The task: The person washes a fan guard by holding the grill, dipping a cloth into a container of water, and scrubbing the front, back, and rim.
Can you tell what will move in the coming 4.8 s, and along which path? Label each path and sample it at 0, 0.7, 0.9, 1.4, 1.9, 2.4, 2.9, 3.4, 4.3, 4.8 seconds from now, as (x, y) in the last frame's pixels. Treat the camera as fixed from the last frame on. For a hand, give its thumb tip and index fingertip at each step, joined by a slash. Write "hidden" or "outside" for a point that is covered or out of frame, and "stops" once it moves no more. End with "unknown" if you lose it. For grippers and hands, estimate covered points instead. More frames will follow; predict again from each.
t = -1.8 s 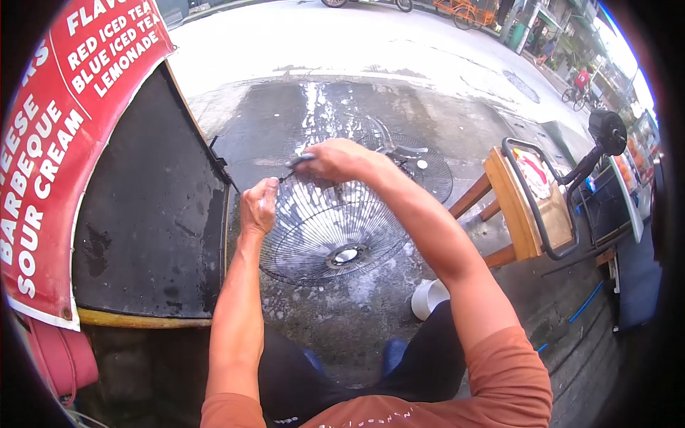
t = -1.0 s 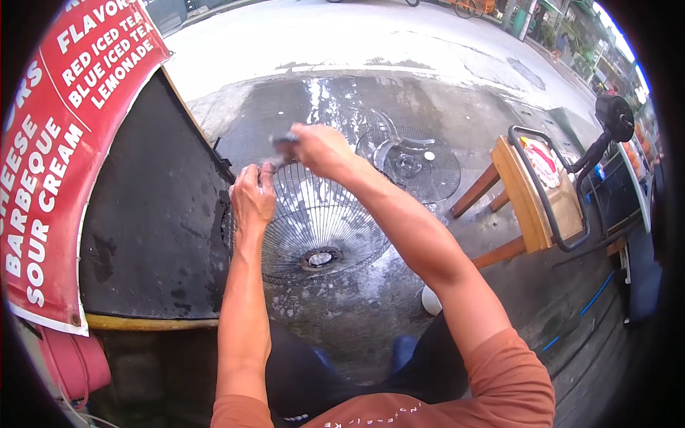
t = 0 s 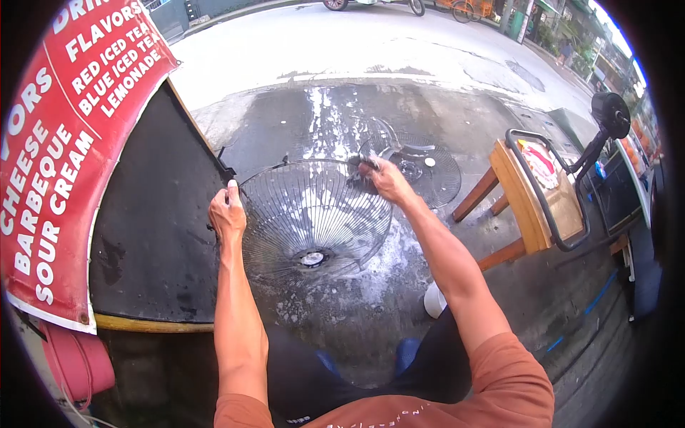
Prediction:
round wire fan guard: (306, 219) (335, 219) (325, 216) (314, 214) (315, 213) (327, 222) (314, 221) (311, 209) (342, 215) (328, 210)
soapy dark cloth: (362, 172) (271, 179) (269, 191) (278, 178) (362, 148) (319, 155) (290, 177) (372, 172) (348, 145) (330, 155)
left hand: (232, 180)/(232, 201) (267, 178)/(276, 193) (251, 183)/(262, 202) (246, 182)/(253, 203) (236, 188)/(244, 210) (253, 171)/(250, 165) (257, 168)/(252, 183) (257, 165)/(248, 185) (266, 179)/(263, 194) (280, 165)/(262, 192)
right hand: (362, 164)/(361, 164) (292, 176)/(288, 172) (276, 205)/(264, 191) (296, 180)/(287, 172) (364, 149)/(358, 140) (307, 157)/(328, 168) (302, 183)/(298, 166) (372, 175)/(372, 163) (345, 149)/(351, 155) (340, 159)/(335, 148)

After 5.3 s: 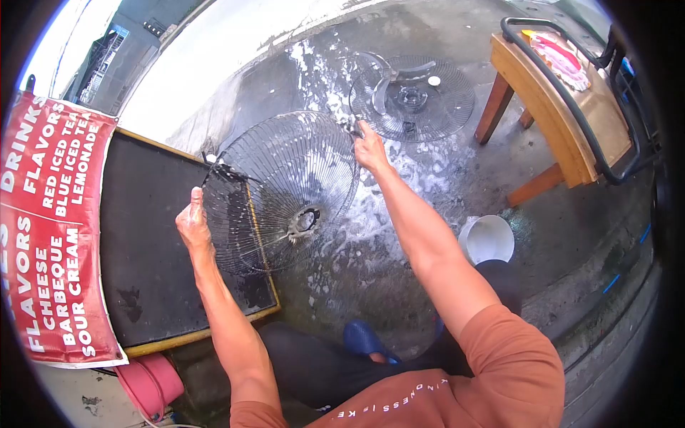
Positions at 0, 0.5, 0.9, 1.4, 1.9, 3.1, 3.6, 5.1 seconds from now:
round wire fan guard: (280, 193) (280, 206) (280, 210) (282, 209) (279, 180) (302, 194) (294, 199) (300, 197)
soapy dark cloth: (356, 133) (320, 180) (285, 230) (365, 200) (375, 154) (272, 132) (240, 159) (391, 207)
left hand: (195, 187)/(201, 218) (203, 201)/(212, 220) (215, 202)/(220, 222) (202, 210)/(212, 228) (180, 230)/(198, 234) (213, 182)/(231, 204) (204, 192)/(227, 198) (224, 165)/(228, 185)
right hand: (358, 136)/(354, 121) (321, 191)/(323, 168) (298, 246)/(276, 225) (359, 196)/(363, 203) (372, 131)/(368, 144) (237, 149)/(236, 149) (254, 158)/(240, 145) (402, 212)/(387, 204)

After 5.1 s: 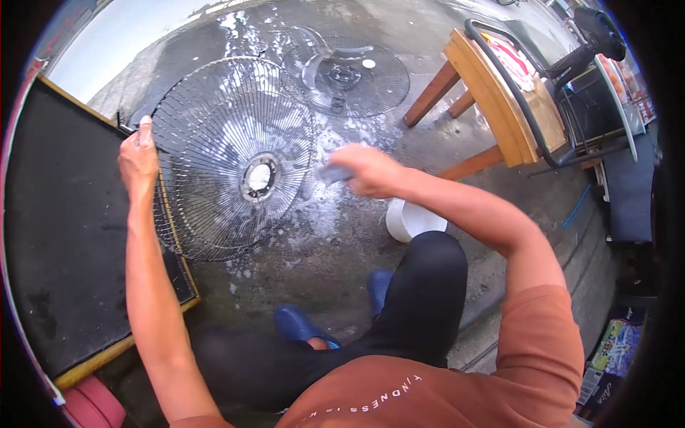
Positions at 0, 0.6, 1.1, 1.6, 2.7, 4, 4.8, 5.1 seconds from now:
round wire fan guard: (230, 160) (252, 144) (255, 141) (255, 142) (222, 152) (227, 159) (213, 169) (218, 164)
soapy dark cloth: (335, 172) (383, 206) (406, 221) (284, 64) (248, 74) (186, 103) (285, 91) (261, 64)
left hand: (147, 116)/(147, 145) (166, 97)/(158, 133) (171, 93)/(168, 122) (172, 93)/(169, 115) (130, 140)/(140, 165) (133, 138)/(139, 170) (113, 174)/(130, 193) (106, 170)/(117, 179)
right hand: (347, 178)/(331, 170) (396, 226)/(396, 213) (406, 220)/(400, 214) (295, 80)/(283, 56) (247, 79)/(243, 63) (151, 129)/(153, 112) (274, 76)/(283, 95) (223, 55)/(259, 75)

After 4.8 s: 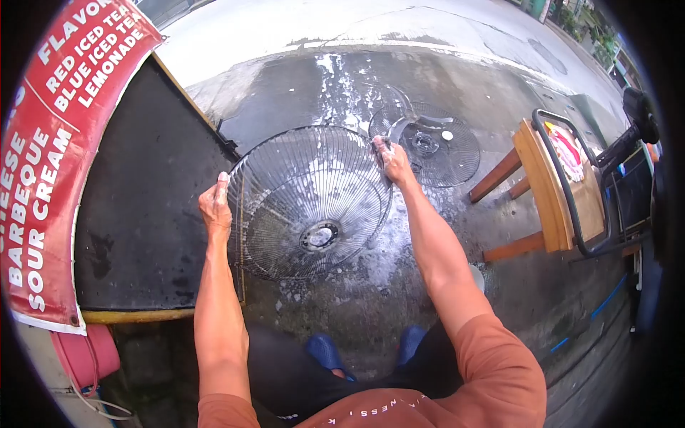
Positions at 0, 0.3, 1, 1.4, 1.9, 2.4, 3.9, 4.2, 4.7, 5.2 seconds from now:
round wire fan guard: (310, 201) (321, 200) (306, 194) (307, 196) (353, 193) (337, 192) (337, 197) (330, 198) stops
soapy dark cloth: (381, 153) (373, 129) (309, 129) (380, 154) (372, 101) (291, 168) (307, 172) (376, 180) (363, 216) (370, 203)
left hand: (221, 174)/(228, 194) (219, 169)/(221, 179) (224, 160)/(224, 187) (219, 169)/(219, 196) (248, 174)/(248, 199) (259, 157)/(263, 178) (261, 161)/(262, 189) (257, 166)/(257, 197) stops
right hand: (375, 138)/(378, 155) (347, 114)/(368, 137) (313, 132)/(308, 122) (376, 141)/(372, 144) (354, 111)/(372, 117) (297, 181)/(291, 155) (314, 185)/(317, 158) (379, 180)/(388, 172) (370, 226)/(369, 210) (370, 201)/(373, 195)

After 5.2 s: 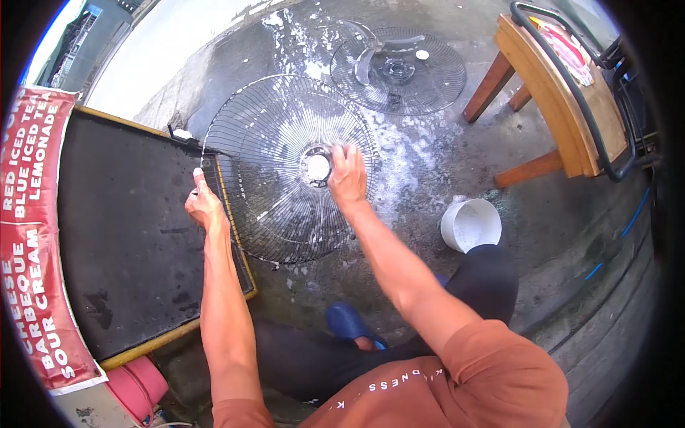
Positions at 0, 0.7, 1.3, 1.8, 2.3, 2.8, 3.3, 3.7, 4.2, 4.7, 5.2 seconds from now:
round wire fan guard: (287, 169) (290, 171) (290, 168) (298, 166) (301, 162) (288, 153) (287, 161) (292, 153) (277, 166) (265, 170) (269, 163)
soapy dark cloth: (336, 158) (317, 209) (292, 194) (272, 103) (385, 135) (398, 110) (354, 60) (210, 152) (201, 126) (193, 170) (193, 168)
left hand: (197, 169)/(213, 195) (199, 171)/(211, 196) (198, 170)/(215, 198) (200, 169)/(215, 196) (199, 173)/(212, 197) (166, 217)/(186, 212) (180, 175)/(201, 199) (191, 164)/(204, 170) (172, 168)/(205, 177) (155, 182)/(197, 160) (157, 181)/(190, 163)
right hand: (335, 156)/(336, 148) (316, 220)/(316, 195) (294, 204)/(293, 179) (268, 115)/(267, 96) (388, 128)/(386, 127) (393, 85)/(381, 98) (354, 54)/(357, 60) (194, 174)/(192, 166) (200, 130)/(202, 123) (194, 162)/(186, 169) (186, 177)/(188, 169)

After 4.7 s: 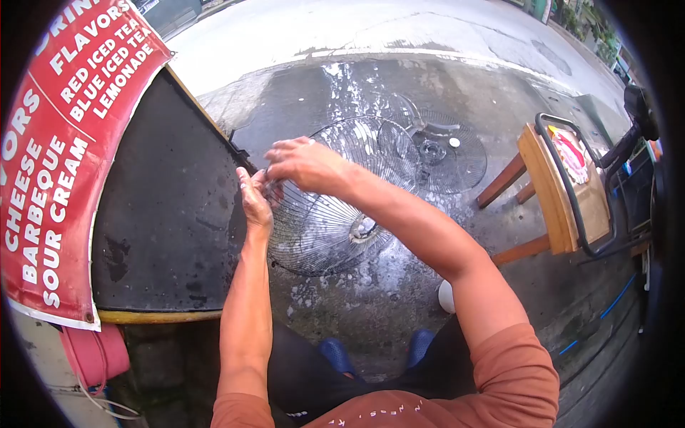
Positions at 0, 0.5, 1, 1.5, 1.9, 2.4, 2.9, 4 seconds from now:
round wire fan guard: (338, 200) (342, 195) (346, 195) (342, 190) (349, 198) (340, 198) (335, 200) (326, 192)
soapy dark cloth: (280, 177) (279, 175) (399, 140) (383, 137) (285, 165) (308, 146) (388, 139) (243, 148)
left hand: (235, 171)/(277, 170) (237, 171)/(272, 170) (260, 172)/(262, 195) (225, 175)/(237, 195) (272, 162)/(277, 185) (268, 162)/(268, 189) (255, 171)/(257, 198) (241, 162)/(254, 179)
right hand: (285, 171)/(274, 173) (271, 180)/(273, 174) (387, 127)/(387, 125) (360, 123)/(359, 125) (291, 162)/(293, 151) (310, 145)/(308, 144) (386, 131)/(386, 122) (254, 169)/(251, 157)

